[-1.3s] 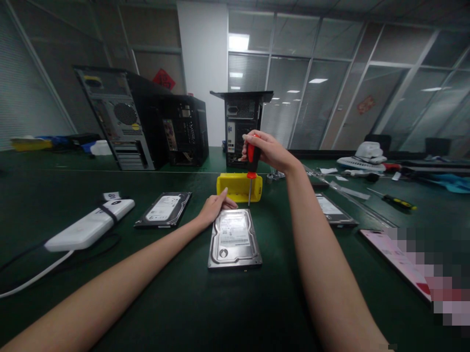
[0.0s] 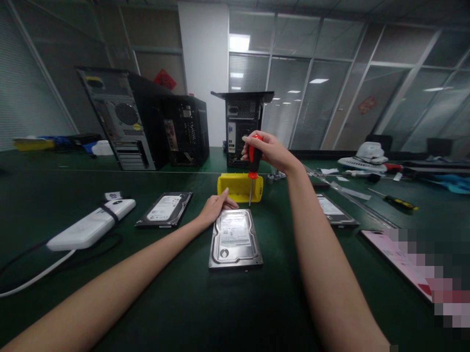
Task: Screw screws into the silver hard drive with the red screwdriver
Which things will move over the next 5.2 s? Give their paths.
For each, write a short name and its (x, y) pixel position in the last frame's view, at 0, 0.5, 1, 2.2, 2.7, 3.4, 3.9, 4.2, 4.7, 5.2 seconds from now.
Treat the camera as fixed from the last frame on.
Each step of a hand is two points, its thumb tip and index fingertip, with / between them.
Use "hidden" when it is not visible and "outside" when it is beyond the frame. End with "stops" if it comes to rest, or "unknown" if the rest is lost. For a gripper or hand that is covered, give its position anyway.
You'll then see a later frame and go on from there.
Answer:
right hand: (228, 141)/(232, 147) (229, 142)/(233, 147) (233, 138)/(231, 144) (232, 132)/(228, 149) (230, 141)/(232, 146) stops

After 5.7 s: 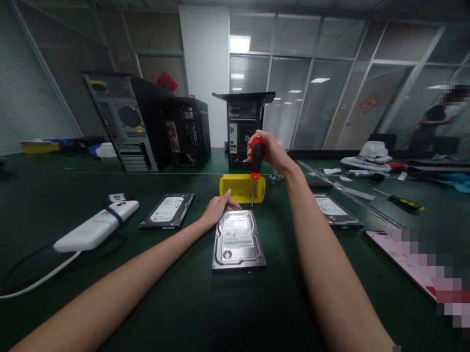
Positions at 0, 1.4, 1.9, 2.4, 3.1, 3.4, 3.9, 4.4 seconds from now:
right hand: (239, 133)/(234, 147) (234, 139)/(231, 145) (225, 143)/(228, 147) (233, 140)/(230, 144) (231, 140)/(227, 151) (228, 144)/(223, 148) (231, 144)/(234, 148) (236, 138)/(234, 149)

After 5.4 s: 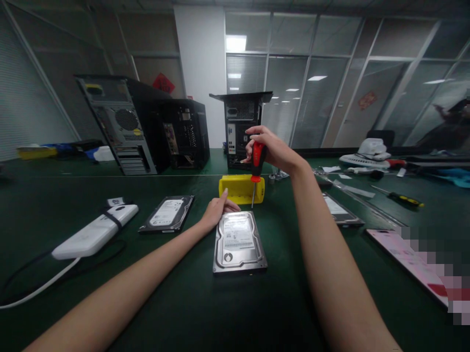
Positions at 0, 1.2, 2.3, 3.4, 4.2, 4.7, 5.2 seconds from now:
right hand: (234, 141)/(231, 136) (226, 146)/(229, 152) (230, 140)/(228, 151) (234, 137)/(232, 152) (230, 140)/(229, 147) (232, 137)/(230, 146) (230, 137)/(227, 150)

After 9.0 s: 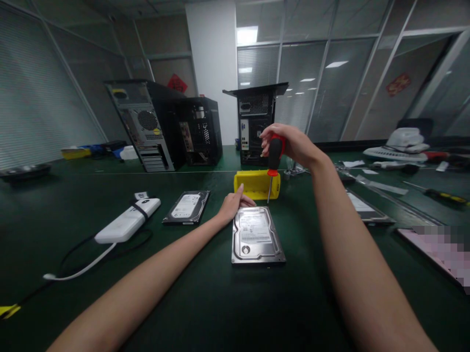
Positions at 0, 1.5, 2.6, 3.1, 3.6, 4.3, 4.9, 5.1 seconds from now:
right hand: (253, 132)/(246, 140) (251, 133)/(244, 146) (246, 140)/(249, 145) (252, 132)/(248, 145) (250, 135)/(246, 141) (250, 134)/(242, 141) (248, 139)/(240, 138) (248, 138)/(243, 142)

